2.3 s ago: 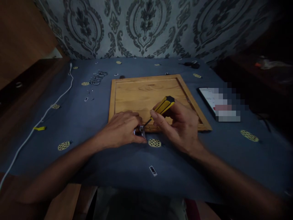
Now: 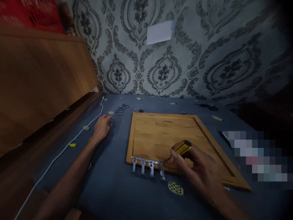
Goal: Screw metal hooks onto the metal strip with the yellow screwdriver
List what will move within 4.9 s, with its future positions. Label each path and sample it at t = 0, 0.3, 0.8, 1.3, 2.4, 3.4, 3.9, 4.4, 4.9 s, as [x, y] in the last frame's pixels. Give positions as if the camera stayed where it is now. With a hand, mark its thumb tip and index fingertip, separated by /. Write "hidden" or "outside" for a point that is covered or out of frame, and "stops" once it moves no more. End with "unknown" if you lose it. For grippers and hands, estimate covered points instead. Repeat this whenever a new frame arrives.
yellow and black screwdriver: [178, 151] [177, 150] [182, 152] [179, 152] [181, 149] [181, 148] [181, 148] stops
small metal screw: hidden hidden hidden hidden hidden [158, 158] [160, 165] [161, 166] [162, 167]
left hand: [110, 121]/[112, 118] [114, 124]/[112, 121] [115, 127]/[116, 129] [115, 127]/[114, 132] [120, 130]/[120, 130] [157, 158]/[156, 159] [158, 164]/[162, 167] [159, 164]/[163, 169] [162, 167]/[166, 170]
right hand: [171, 149]/[176, 159] [171, 149]/[177, 160] [176, 152]/[186, 163] [173, 151]/[183, 162] [170, 148]/[176, 155] [168, 148]/[176, 154] [169, 147]/[177, 154] [169, 148]/[179, 157] [172, 148]/[181, 158]

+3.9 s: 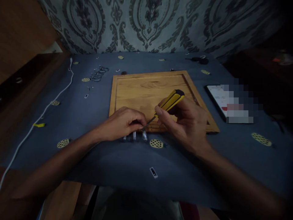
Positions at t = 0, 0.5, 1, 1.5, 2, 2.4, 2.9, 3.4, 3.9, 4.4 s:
left hand: [142, 126]/[145, 129] [142, 127]/[146, 130] [145, 128]/[149, 131] [145, 128]/[149, 131] [149, 128]/[152, 132] [146, 123]/[147, 124] [149, 144]/[147, 124] [147, 147]/[143, 125] [134, 142]/[134, 128] [139, 145]/[135, 127]
right hand: [152, 107]/[161, 113] [152, 108]/[163, 116] [156, 107]/[165, 117] [156, 107]/[166, 116] [157, 109]/[166, 118] [156, 108]/[164, 115] [154, 107]/[164, 117] [150, 111]/[162, 119] stops

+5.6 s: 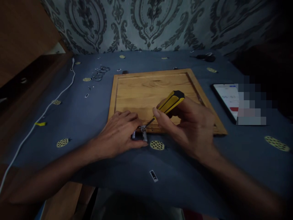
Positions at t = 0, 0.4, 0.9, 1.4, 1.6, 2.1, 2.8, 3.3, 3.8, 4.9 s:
yellow and black screwdriver: [166, 106] [166, 106] [166, 106] [167, 107] [167, 109] [166, 110] [162, 112] [187, 104] [169, 110] [173, 110]
left hand: [147, 144]/[142, 127] [148, 143]/[142, 128] [147, 142]/[143, 130] [149, 146]/[139, 129] [148, 145]/[139, 130] [149, 146]/[138, 131] [149, 146]/[139, 129] stops
right hand: [151, 108]/[162, 119] [152, 108]/[163, 119] [151, 109]/[163, 119] [152, 110]/[159, 118] [150, 112]/[156, 119] [151, 113]/[155, 116] [142, 116]/[158, 122] [166, 104]/[170, 110] [154, 109]/[158, 113] [155, 111]/[159, 115]

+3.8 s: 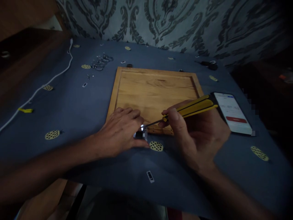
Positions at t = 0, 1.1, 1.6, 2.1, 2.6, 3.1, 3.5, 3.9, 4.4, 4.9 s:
yellow and black screwdriver: [184, 112] [190, 112] [186, 114] [183, 115] [184, 114] [188, 112] [200, 113] [197, 115] [195, 110] [181, 106]
small metal screw: [144, 128] [145, 129] [145, 130] [145, 131] [148, 132] [160, 133] [177, 134] [184, 136] [182, 136] [163, 132]
right hand: [166, 109]/[169, 115] [168, 111]/[172, 116] [164, 113]/[169, 120] [156, 118]/[170, 118] [167, 115]/[166, 116] [185, 112]/[171, 105] [191, 119]/[188, 115] [194, 120]/[185, 110] [192, 108]/[184, 88] [180, 98]/[172, 83]

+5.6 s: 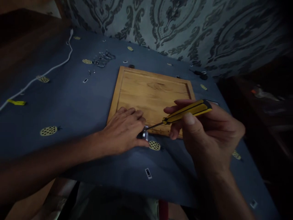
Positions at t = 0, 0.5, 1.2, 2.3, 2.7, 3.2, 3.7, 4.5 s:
yellow and black screwdriver: [182, 114] [180, 116] [181, 118] [182, 119] stops
right hand: [179, 112]/[177, 104] [179, 115]/[179, 102] [177, 118]/[179, 112] [175, 121]/[177, 109] [173, 122]/[176, 113] [175, 121]/[176, 114] [178, 119]/[178, 113] [181, 121]/[178, 108]

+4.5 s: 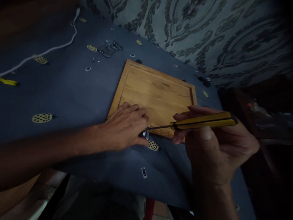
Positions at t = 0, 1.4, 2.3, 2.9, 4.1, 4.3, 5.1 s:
right hand: [192, 123]/[191, 110] [191, 126]/[191, 114] [184, 127]/[190, 117] [186, 127]/[189, 117] [188, 125]/[192, 120] [188, 125]/[190, 120] [184, 127]/[191, 119]

